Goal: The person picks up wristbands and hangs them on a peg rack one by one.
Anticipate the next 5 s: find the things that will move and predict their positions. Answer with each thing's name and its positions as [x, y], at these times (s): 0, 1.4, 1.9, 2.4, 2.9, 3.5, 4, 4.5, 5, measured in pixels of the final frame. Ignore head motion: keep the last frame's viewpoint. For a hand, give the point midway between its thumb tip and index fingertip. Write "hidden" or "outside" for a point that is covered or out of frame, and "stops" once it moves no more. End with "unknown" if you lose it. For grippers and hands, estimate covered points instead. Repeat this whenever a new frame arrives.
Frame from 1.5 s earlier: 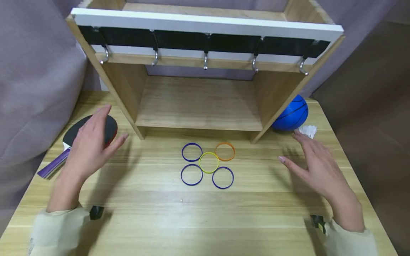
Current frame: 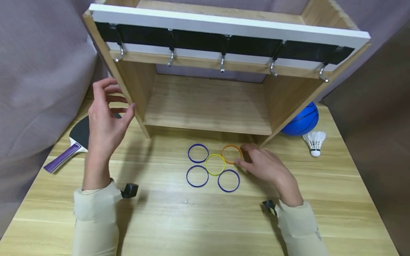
orange wristband: [232, 154] [235, 154] [210, 153] [119, 88] [120, 73] [124, 74] stops
right hand: [245, 153] [250, 148] [221, 144] [151, 82] [150, 71] [151, 73] [187, 87] [234, 149] [241, 165]

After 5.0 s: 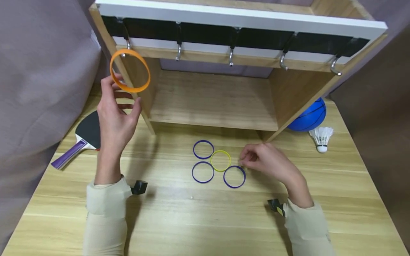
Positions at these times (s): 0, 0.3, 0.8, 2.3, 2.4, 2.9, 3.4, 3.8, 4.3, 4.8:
blue wristband: [234, 176] [234, 176] [235, 177] [180, 74] [180, 72] [182, 72] [179, 72] stops
right hand: [247, 162] [245, 164] [246, 167] [214, 74] [214, 73] [214, 75] [219, 90] [229, 147] [240, 147] [236, 155]

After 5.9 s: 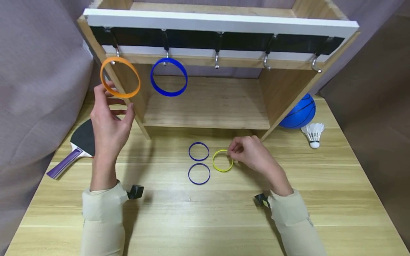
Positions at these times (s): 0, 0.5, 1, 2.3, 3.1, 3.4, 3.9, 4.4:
yellow wristband: [223, 161] [224, 134] [220, 78] [217, 79] stops
right hand: [236, 153] [248, 124] [251, 79] [246, 85] [227, 128] [220, 143] [215, 151] [216, 150]

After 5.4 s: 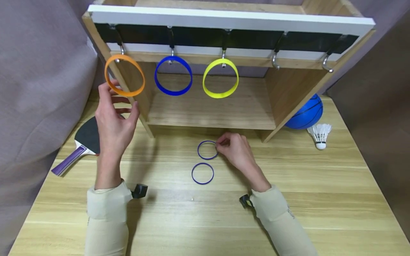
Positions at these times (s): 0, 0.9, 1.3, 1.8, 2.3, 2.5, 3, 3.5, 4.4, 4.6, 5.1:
blue wristband: [208, 150] [222, 137] [277, 82] [270, 79] [267, 79] stops
right hand: [224, 145] [246, 126] [310, 76] [300, 78] [296, 82] [296, 84] [274, 110] [222, 151] [216, 165] [216, 163] [215, 162]

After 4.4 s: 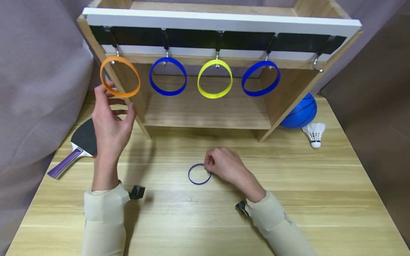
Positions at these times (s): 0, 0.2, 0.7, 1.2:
blue wristband: [199, 174] [201, 172] [201, 171] [296, 108]
right hand: [213, 165] [212, 163] [212, 161] [321, 96]

